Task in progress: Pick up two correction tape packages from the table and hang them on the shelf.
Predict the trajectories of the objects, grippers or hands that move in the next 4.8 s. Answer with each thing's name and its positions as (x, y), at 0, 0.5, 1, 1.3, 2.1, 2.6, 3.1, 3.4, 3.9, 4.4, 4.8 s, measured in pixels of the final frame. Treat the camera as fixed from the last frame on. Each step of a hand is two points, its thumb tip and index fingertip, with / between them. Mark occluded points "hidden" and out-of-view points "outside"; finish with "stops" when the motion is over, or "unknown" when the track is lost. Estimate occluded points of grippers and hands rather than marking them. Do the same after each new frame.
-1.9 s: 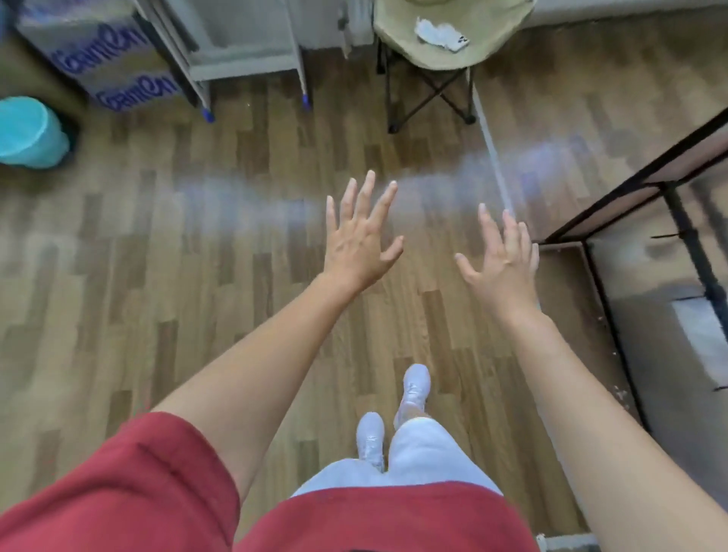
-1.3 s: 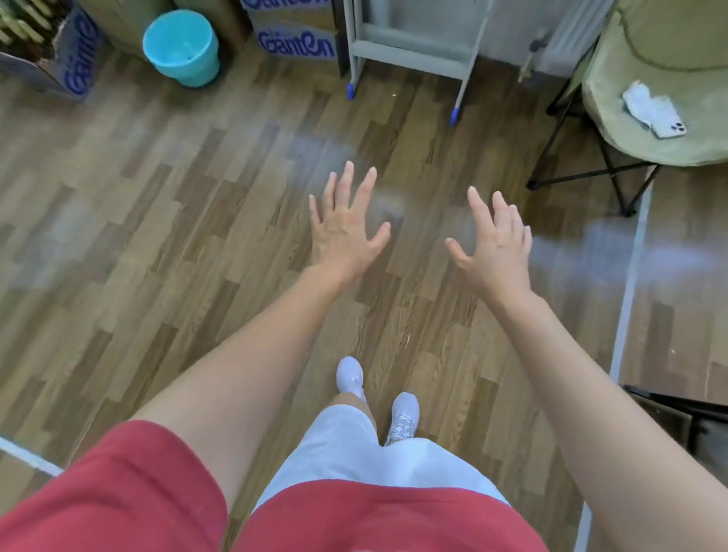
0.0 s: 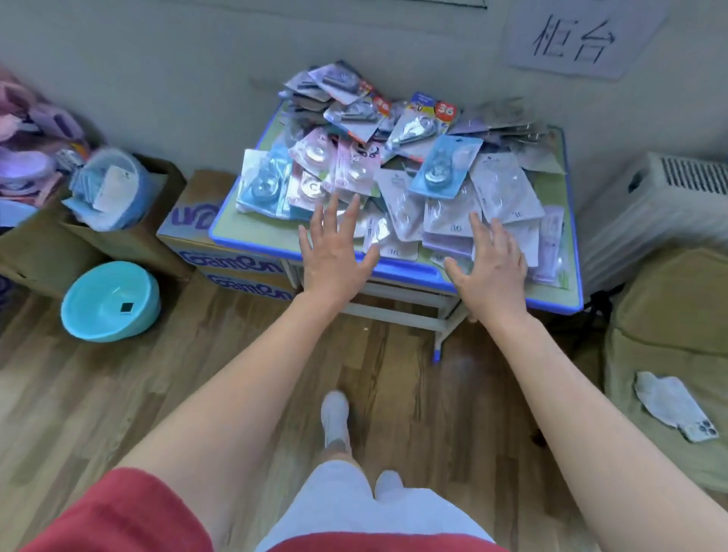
blue, yellow and red correction tape pack: (339, 82) (339, 82) (348, 82) (348, 84) (339, 86) (408, 177) (500, 444) outside outside hidden hidden
blue, yellow and red correction tape pack: (419, 127) (419, 127) (423, 121) (413, 123) (408, 91) (446, 245) outside outside hidden hidden hidden
left hand: (373, 240)/(352, 192) (353, 112)/(341, 69) (365, 101)/(350, 65) (359, 103)/(349, 67) (350, 106)/(335, 67) (402, 213)/(413, 166) (465, 486)/(513, 436) outside outside unknown
right hand: (448, 254)/(475, 209) (410, 136)/(434, 103) (394, 124)/(428, 109) (390, 134)/(415, 109) (382, 105)/(413, 77) (419, 243)/(465, 233) outside outside unknown

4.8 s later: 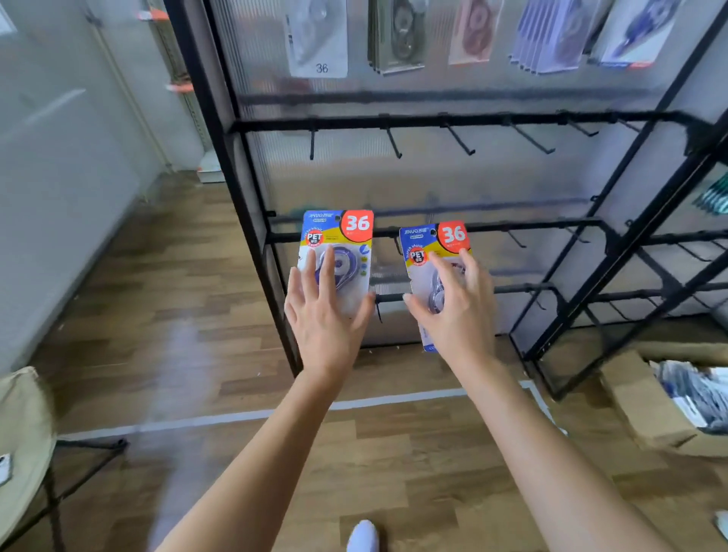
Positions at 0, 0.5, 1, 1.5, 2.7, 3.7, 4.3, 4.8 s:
blue, yellow and red correction tape pack: (334, 262) (410, 129) (525, 75) (639, 43) (657, 33) outside outside outside
blue, yellow and red correction tape pack: (440, 280) (510, 148) (612, 94) outside outside outside outside hidden
left hand: (368, 290)/(327, 248) (422, 177)/(387, 134) (512, 126)/(476, 91) (606, 93)/(563, 63) (613, 85)/(577, 51) outside (722, 45)/outside (674, 51)/outside
right hand: (406, 293)/(432, 252) (464, 177)/(493, 141) (547, 130)/(578, 93) (672, 49)/(707, 20) (643, 30)/outside (673, 94)/(703, 51) (696, 90)/outside (692, 81)/outside

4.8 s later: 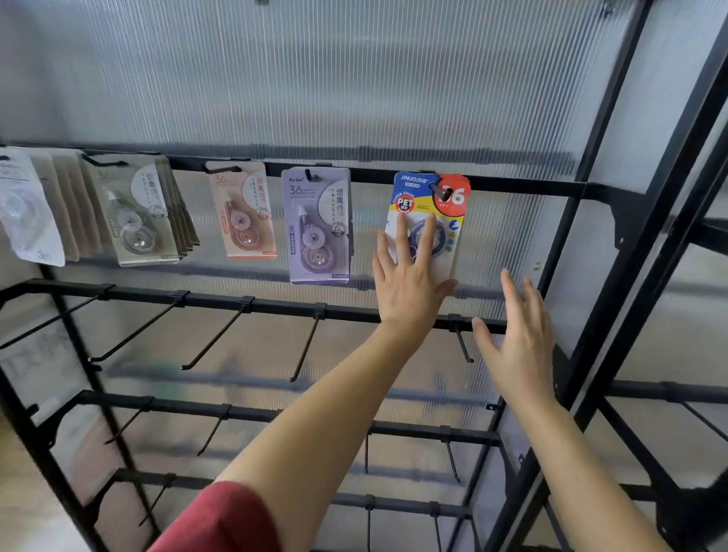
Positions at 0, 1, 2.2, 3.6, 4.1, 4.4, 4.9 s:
blue, yellow and red correction tape pack: (424, 231) (387, 267) stops
left hand: (454, 277)/(425, 217) (187, 483)/(156, 415) unknown
right hand: (473, 317)/(505, 271) (244, 497)/(264, 423) unknown

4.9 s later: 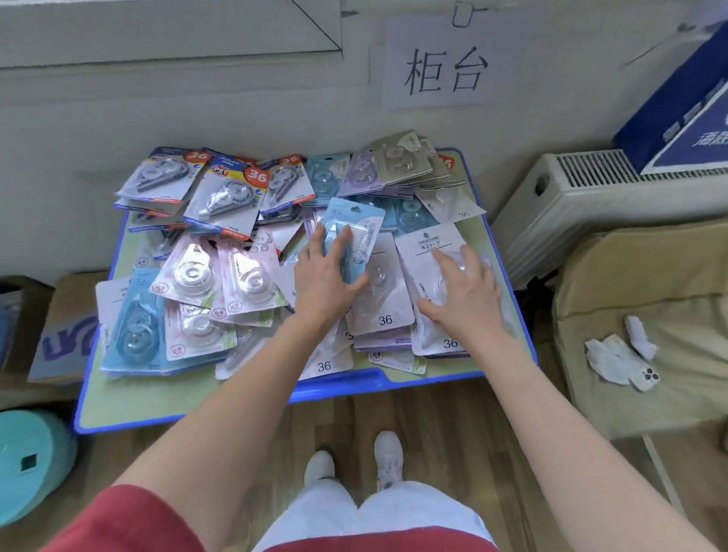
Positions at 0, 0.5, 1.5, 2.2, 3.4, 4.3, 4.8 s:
light blue correction tape pack: (348, 239) (380, 328) outside hidden hidden hidden hidden
white correction tape pack: (438, 271) (443, 410) outside hidden hidden hidden hidden
left hand: (364, 269)/(344, 223) (380, 371)/(382, 310) outside unknown
right hand: (419, 297)/(437, 246) (403, 417)/(453, 381) outside unknown

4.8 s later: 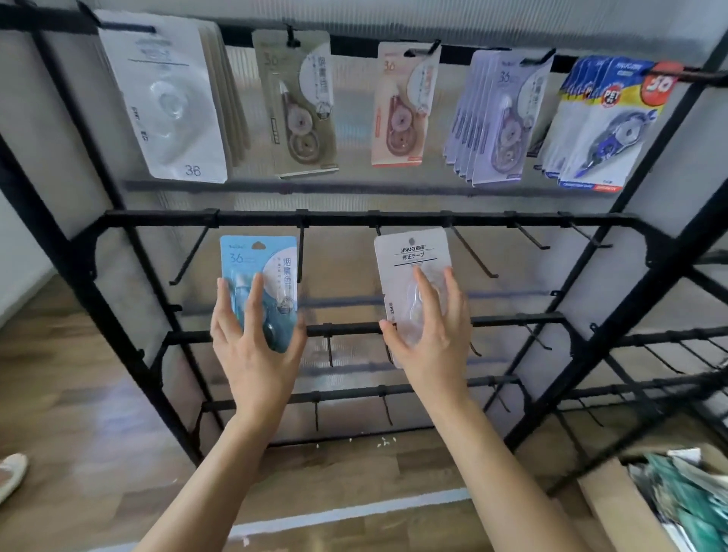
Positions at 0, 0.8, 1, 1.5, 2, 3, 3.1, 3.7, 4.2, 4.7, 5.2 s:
light blue correction tape pack: (260, 291) (185, 323) (185, 321) (199, 285) (211, 260) stops
white correction tape pack: (417, 291) (329, 304) (316, 306) (322, 296) (328, 278) (292, 298) (280, 285) (112, 119) (81, 93) (144, 96) (138, 112)
left hand: (300, 318)/(259, 276) (223, 351)/(179, 308) (220, 352)/(177, 308) (229, 306)/(194, 261) (236, 279)/(209, 233) (159, 278)/(108, 226) (155, 262)/(108, 209) (89, 200)/(60, 141) (98, 194)/(72, 135) (101, 206)/(79, 150) (146, 293)/(127, 240)
right hand: (383, 321)/(416, 275) (305, 334)/(334, 286) (292, 336)/(323, 289) (297, 327)/(331, 281) (302, 309)/(338, 264) (264, 332)/(304, 272) (251, 317)/(295, 258) (111, 176)/(150, 102) (77, 148)/(124, 72) (136, 145)/(159, 68) (225, 293)/(253, 233)

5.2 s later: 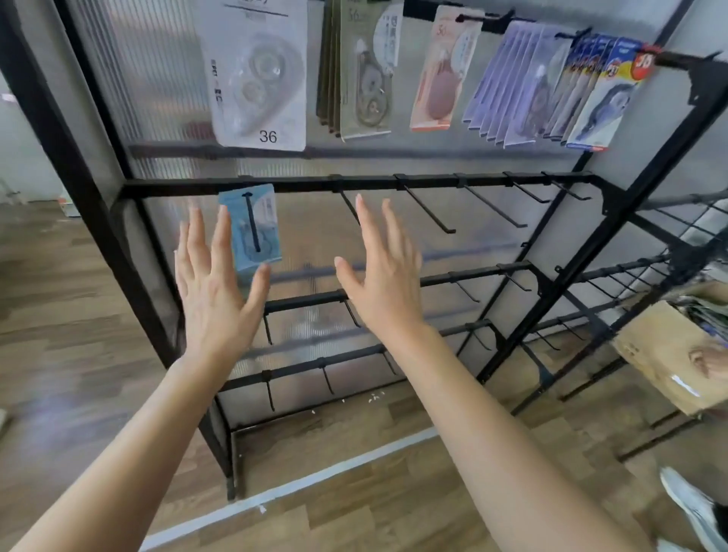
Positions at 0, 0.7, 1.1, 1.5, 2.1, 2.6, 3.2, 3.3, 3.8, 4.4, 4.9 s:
left hand: (264, 260)/(223, 208) outside/(340, 551) outside unknown
right hand: (336, 253)/(361, 194) outside/(459, 493) outside unknown

